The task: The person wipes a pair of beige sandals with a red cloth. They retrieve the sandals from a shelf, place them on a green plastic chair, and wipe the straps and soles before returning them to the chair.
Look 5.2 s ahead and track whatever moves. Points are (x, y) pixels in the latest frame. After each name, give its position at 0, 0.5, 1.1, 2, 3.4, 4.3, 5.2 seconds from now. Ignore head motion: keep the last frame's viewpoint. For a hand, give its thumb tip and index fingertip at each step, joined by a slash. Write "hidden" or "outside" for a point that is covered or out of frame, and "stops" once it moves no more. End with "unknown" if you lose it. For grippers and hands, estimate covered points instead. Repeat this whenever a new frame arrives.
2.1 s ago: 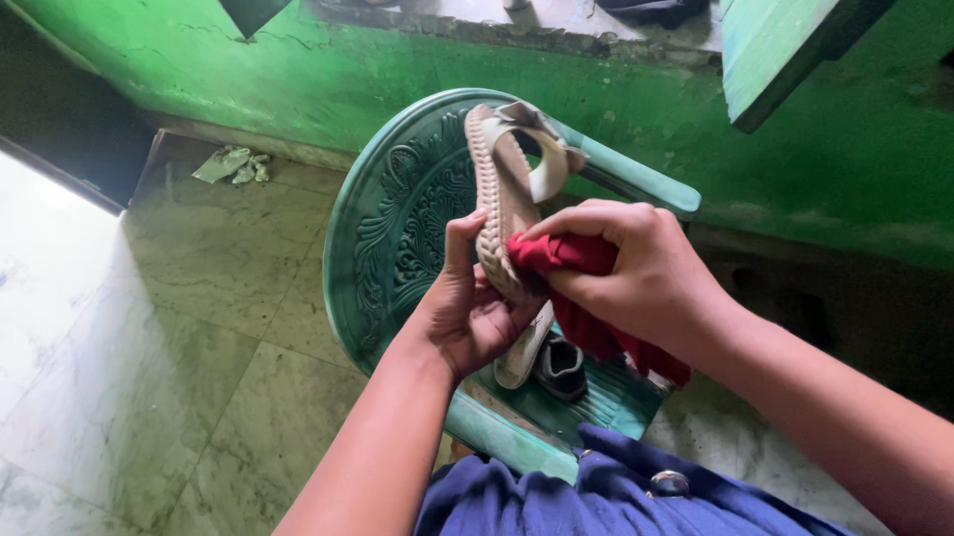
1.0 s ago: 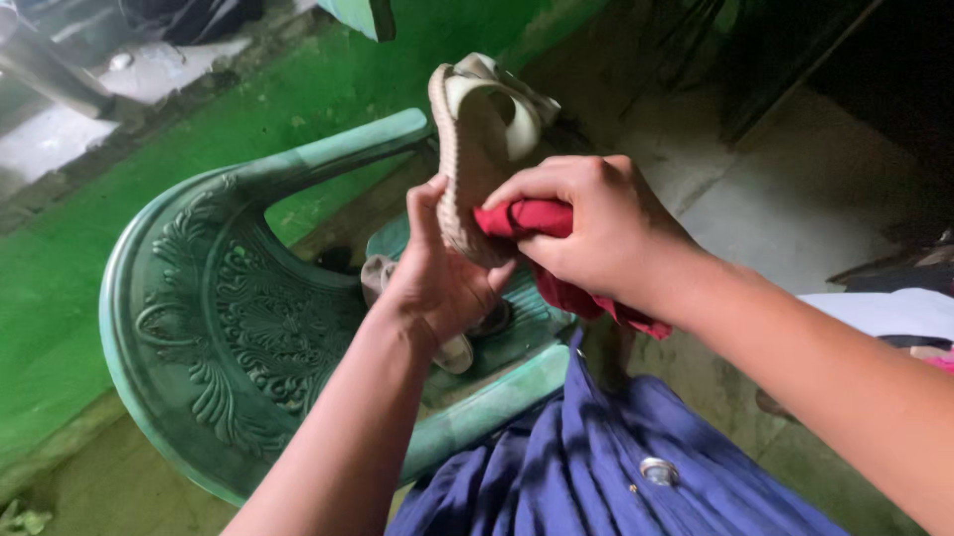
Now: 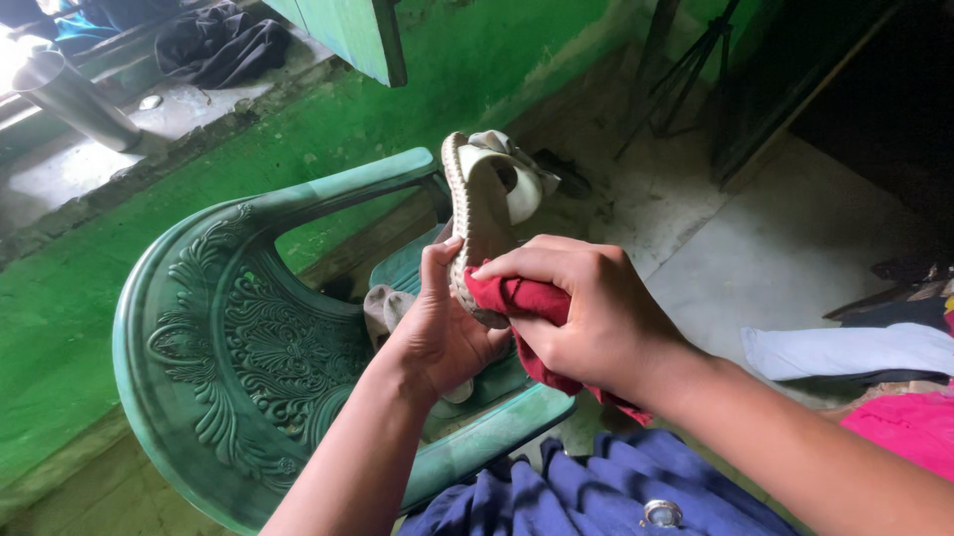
beige sandal with bow: (484, 226) (540, 237) (468, 222) (499, 220) (465, 230) (465, 260) (429, 257)
red cloth: (537, 320) (596, 257) (534, 317) (559, 294) (546, 258) (510, 234) (489, 252)
left hand: (452, 237)/(506, 248) (515, 256)/(564, 287) (440, 232)/(497, 249) (490, 259)/(519, 269) (473, 204)/(486, 226) (463, 230)/(481, 252) (439, 230)/(444, 251)
right hand: (512, 314)/(484, 272) (572, 202)/(577, 171) (512, 309)/(481, 269) (527, 254)/(517, 233) (530, 312)/(540, 234) (508, 248)/(484, 218) (521, 256)/(469, 242)

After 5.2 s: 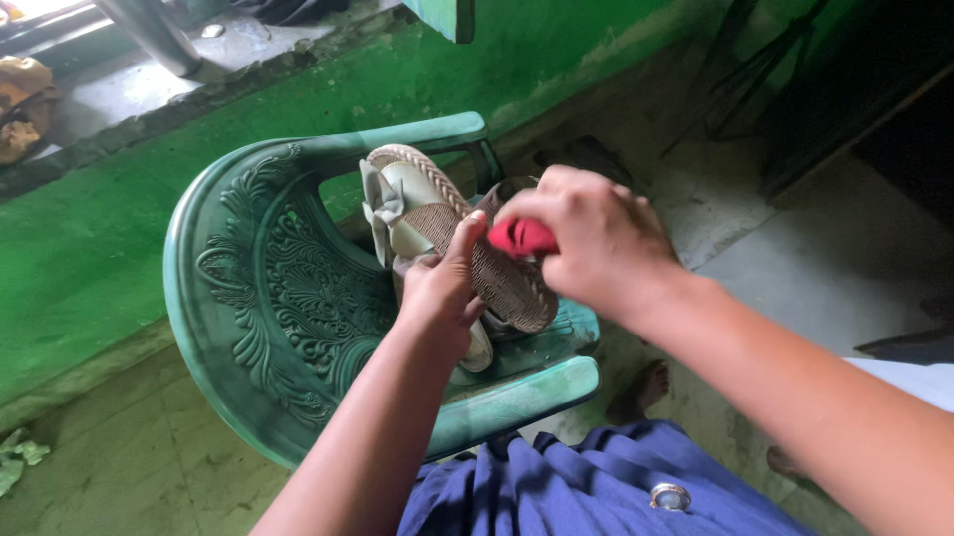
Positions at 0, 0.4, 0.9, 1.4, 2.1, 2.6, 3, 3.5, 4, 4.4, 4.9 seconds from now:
beige sandal with bow: (459, 238) (420, 262) (439, 244) (409, 250) (414, 261) (413, 246) (420, 248) (430, 255) (444, 231) (416, 241) (439, 244)
red cloth: (525, 238) (550, 295) (517, 269) (570, 284) (547, 304) (552, 318) (556, 306) (564, 261) (537, 248) (507, 276) (512, 250)
left hand: (474, 212)/(473, 235) (413, 226)/(442, 250) (463, 224)/(459, 245) (410, 221)/(425, 248) (427, 230)/(434, 257) (436, 221)/(430, 251) (439, 223)/(435, 249) (410, 217)/(453, 258) (453, 207)/(470, 227) (418, 213)/(447, 236) (447, 219)/(466, 238)
right hand: (556, 246)/(506, 225) (578, 309)/(530, 283) (538, 272)/(494, 247) (567, 303)/(554, 280) (540, 294)/(521, 261) (532, 286)/(513, 255) (546, 265)/(530, 231) (555, 224)/(568, 186) (522, 238)/(507, 203) (525, 288)/(489, 262) (512, 263)/(503, 235)

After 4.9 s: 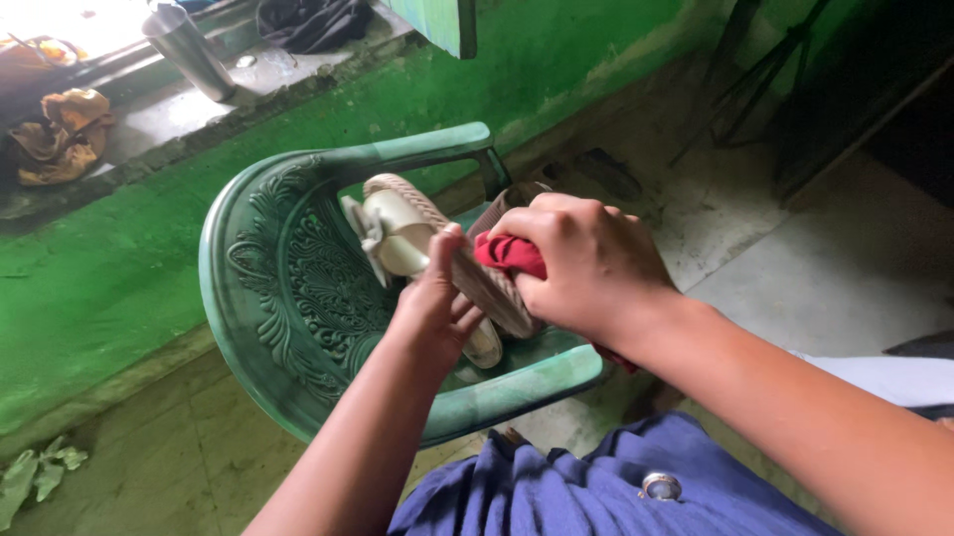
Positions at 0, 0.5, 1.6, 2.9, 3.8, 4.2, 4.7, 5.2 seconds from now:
beige sandal with bow: (444, 253) (455, 265) (516, 278) (506, 290) (514, 298) (496, 287) (523, 289) (499, 290)
red cloth: (513, 258) (534, 292) (546, 244) (535, 279) (573, 221) (529, 270) (602, 193) (543, 253)
left hand: (451, 229)/(471, 248) (466, 245)/(479, 262) (517, 270)/(537, 290) (511, 285)/(527, 302) (522, 303)/(532, 318) (501, 278)/(519, 297) (535, 310)/(538, 310) (515, 297)/(516, 314)
right hand: (512, 270)/(503, 243) (534, 301)/(513, 276) (554, 250)/(525, 235) (540, 290)/(509, 269) (565, 216)/(542, 205) (528, 279)/(503, 261) (594, 178)/(562, 159) (548, 252)/(519, 236)

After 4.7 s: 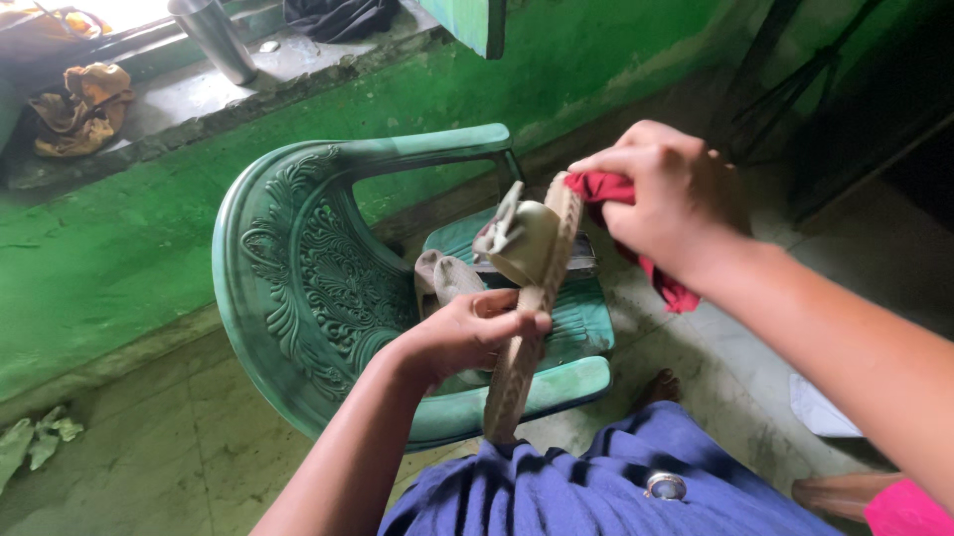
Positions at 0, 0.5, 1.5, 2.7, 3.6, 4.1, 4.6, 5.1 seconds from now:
beige sandal with bow: (531, 298) (506, 297) (510, 233) (521, 279) (518, 284) (461, 271) (492, 264) (489, 273)
red cloth: (614, 205) (553, 263) (580, 307) (600, 249) (599, 240) (545, 302) (559, 264) (581, 265)
left hand: (542, 319)/(544, 319) (523, 305)/(522, 322) (513, 294)/(469, 232) (531, 260)/(519, 266) (530, 268)/(515, 275) (468, 217)/(482, 248) (432, 205)/(530, 238) (397, 212)/(512, 236)
right hand: (606, 191)/(576, 171) (558, 262)/(530, 245) (552, 273)/(547, 238) (577, 216)/(586, 184) (580, 214)/(587, 185) (529, 301)/(528, 272) (559, 269)/(539, 224) (565, 237)/(576, 198)

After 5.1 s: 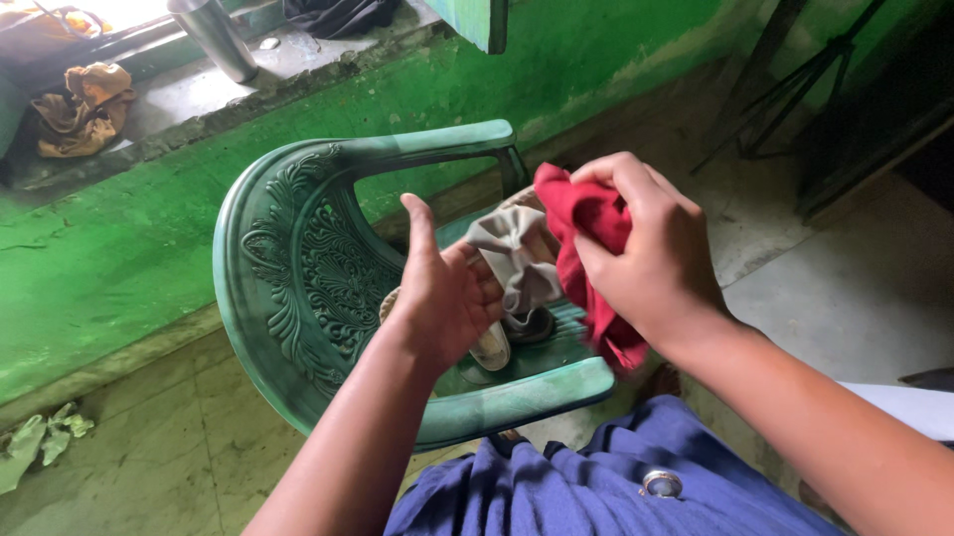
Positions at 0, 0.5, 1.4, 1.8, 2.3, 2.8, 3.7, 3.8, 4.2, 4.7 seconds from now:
beige sandal with bow: (495, 261) (489, 250) (499, 252) (498, 269) (509, 268) (484, 309) (471, 327) stops
red cloth: (589, 253) (606, 305) (570, 295) (558, 313) (547, 280) (611, 332) (577, 352) (582, 352) (568, 372) (590, 450)
left hand: (402, 199)/(518, 224) (405, 195)/(508, 220) (497, 220)/(546, 237) (477, 247)/(506, 254) (470, 266)/(488, 268) (443, 298)/(461, 304) (509, 305)/(532, 313) (529, 302)/(560, 316) (516, 316)/(524, 331) (569, 393)/(579, 402)
right hand: (573, 224)/(585, 184) (597, 240)/(587, 228) (572, 205)/(530, 232) (540, 300)/(521, 300) (569, 286)/(544, 266) (621, 296)/(609, 282) (582, 325)/(561, 317) (584, 327)/(565, 319) (576, 339)/(566, 327) (593, 409)/(583, 392)

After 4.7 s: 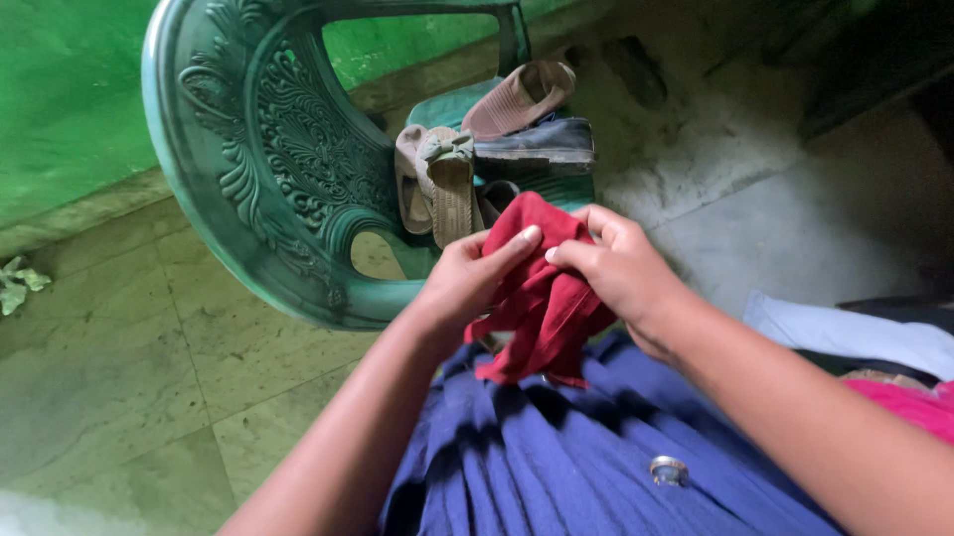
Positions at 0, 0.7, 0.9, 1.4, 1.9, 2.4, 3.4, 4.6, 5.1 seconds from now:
beige sandal with bow: hidden (403, 421) (403, 421) (403, 421) (403, 421) (403, 421) (385, 358) (331, 311) (368, 284)
red cloth: (540, 290) (518, 423) (472, 458) outside outside outside outside (327, 535) (411, 422)
left hand: (532, 232)/(540, 248) (467, 384)/(487, 390) (423, 426)/(444, 424) outside/(352, 524) outside outside outside/(288, 522) (156, 496)/(185, 464) (232, 426)/(245, 397)
right hand: (552, 250)/(546, 236) (504, 381)/(498, 364) (455, 421)/(450, 407) outside/(346, 523) (340, 515)/(353, 495) (403, 518)/(428, 476) (310, 495)/(307, 474) (296, 508)/(302, 504) (405, 393)/(360, 351)

